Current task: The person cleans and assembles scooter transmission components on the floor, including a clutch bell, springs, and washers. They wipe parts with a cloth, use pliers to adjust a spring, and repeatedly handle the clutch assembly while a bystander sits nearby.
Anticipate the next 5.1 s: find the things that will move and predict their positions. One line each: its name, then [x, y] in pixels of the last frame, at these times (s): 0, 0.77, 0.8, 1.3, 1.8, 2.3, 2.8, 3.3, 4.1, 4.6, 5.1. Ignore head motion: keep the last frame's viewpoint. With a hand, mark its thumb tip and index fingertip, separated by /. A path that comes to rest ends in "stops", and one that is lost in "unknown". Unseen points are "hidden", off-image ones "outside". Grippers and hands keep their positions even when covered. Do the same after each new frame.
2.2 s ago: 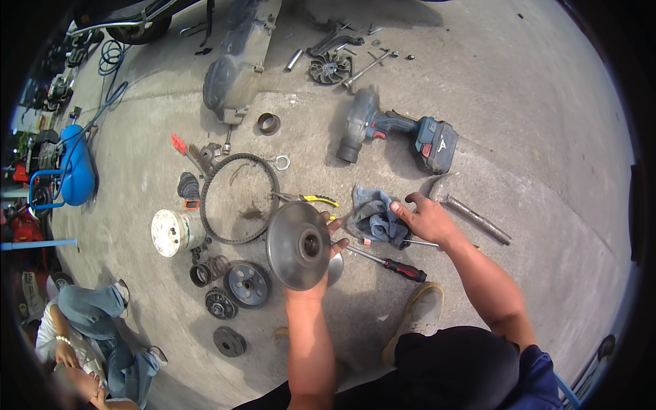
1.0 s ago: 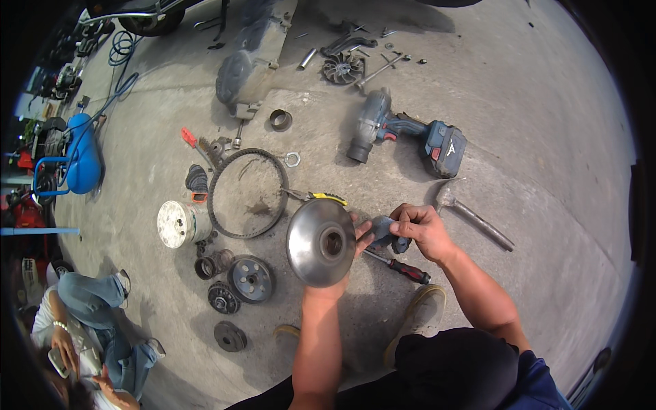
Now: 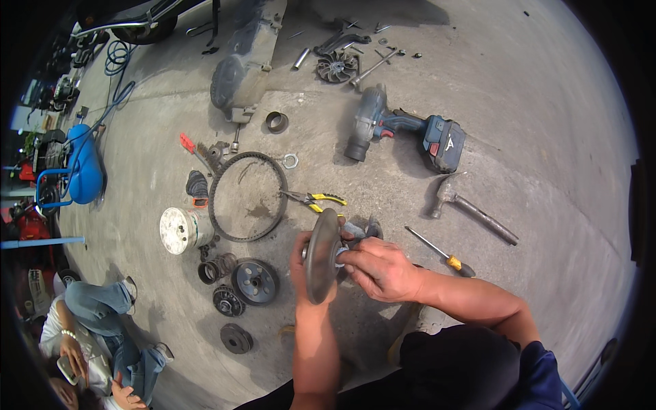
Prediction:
steel pulley half with tubular hub: [323, 256] [327, 269] [329, 271] [339, 283] [316, 269] [359, 266] [348, 248] [318, 263] [314, 252] [336, 253] [362, 242]
blue-grey rag: [358, 237] [379, 224] [378, 225] [375, 310] [366, 259] [400, 306] [387, 202] [358, 274] [358, 253] [360, 246] [368, 268]
left hand: [324, 243]/[327, 228] [333, 254]/[332, 242] [338, 256]/[334, 245] [344, 297]/[335, 258] [282, 239]/[319, 205] [367, 302]/[349, 243] [335, 239]/[342, 233] [317, 261]/[306, 250] [311, 248]/[305, 230] [333, 247]/[326, 238] [370, 270]/[353, 227]
right hand: [351, 269]/[337, 258] [362, 283]/[339, 271] [361, 282]/[339, 270] [352, 292]/[341, 291] [357, 297]/[343, 269] [371, 305]/[350, 277] [374, 262]/[363, 252] [344, 278]/[337, 273] [356, 249]/[353, 237] [347, 255]/[361, 247] [366, 250]/[356, 238]

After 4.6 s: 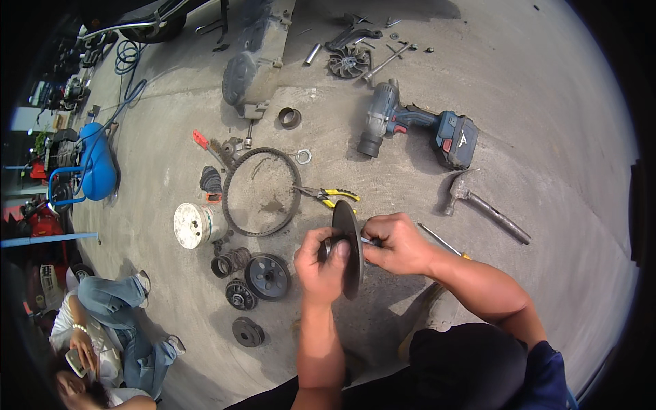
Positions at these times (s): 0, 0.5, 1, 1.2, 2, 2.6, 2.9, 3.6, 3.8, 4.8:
steel pulley half with tubular hub: [347, 249] [373, 239] [383, 288] [376, 276] [384, 304] [374, 298] [382, 257] [374, 264] [372, 244] [380, 256]
blue-grey rag: [372, 242] [379, 265] [385, 288] [384, 293] [378, 308] hidden hidden [375, 256] [376, 255] [382, 250]
left hand: [345, 243]/[338, 234] [380, 266]/[365, 223] [391, 323]/[381, 271] [392, 309]/[366, 262] [391, 338]/[376, 293] [379, 339]/[362, 283] [402, 294]/[359, 241] [381, 298]/[346, 237] [383, 267]/[338, 227] [391, 284]/[357, 234]
right hand: [359, 252]/[373, 243] [378, 246]/[368, 234] [371, 276]/[355, 256] [362, 278]/[345, 258] [363, 294]/[343, 274] [366, 288]/[355, 271] [368, 282]/[358, 258] [364, 273]/[356, 249] [366, 262]/[359, 238] [370, 264]/[368, 242]

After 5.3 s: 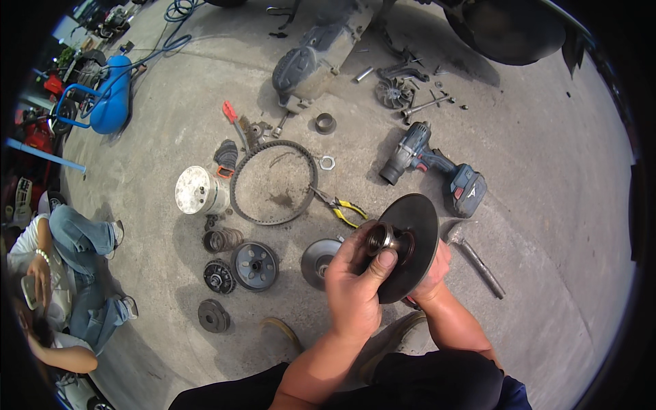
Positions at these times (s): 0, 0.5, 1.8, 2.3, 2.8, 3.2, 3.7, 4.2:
steel pulley half with tubular hub: [404, 247] [355, 243] [359, 258] [361, 272] [357, 262] [329, 250] stops
blue-grey rag: [409, 264] [426, 264] [413, 224] [394, 226] [386, 236] [403, 254] [401, 254] [408, 260]
left hand: [392, 253]/[376, 223] [369, 261]/[359, 225] [365, 278]/[364, 212] [338, 242]/[377, 227] [340, 259]/[356, 214] [303, 239]/[326, 204] [310, 235]/[325, 205] [314, 234]/[325, 207]
right hand: [392, 249]/[403, 231] [424, 249]/[424, 251] [380, 264]/[391, 257] [391, 269]/[384, 253] [379, 259]/[376, 248] [416, 241]/[423, 217] [406, 241]/[417, 243] [417, 291]/[411, 273]

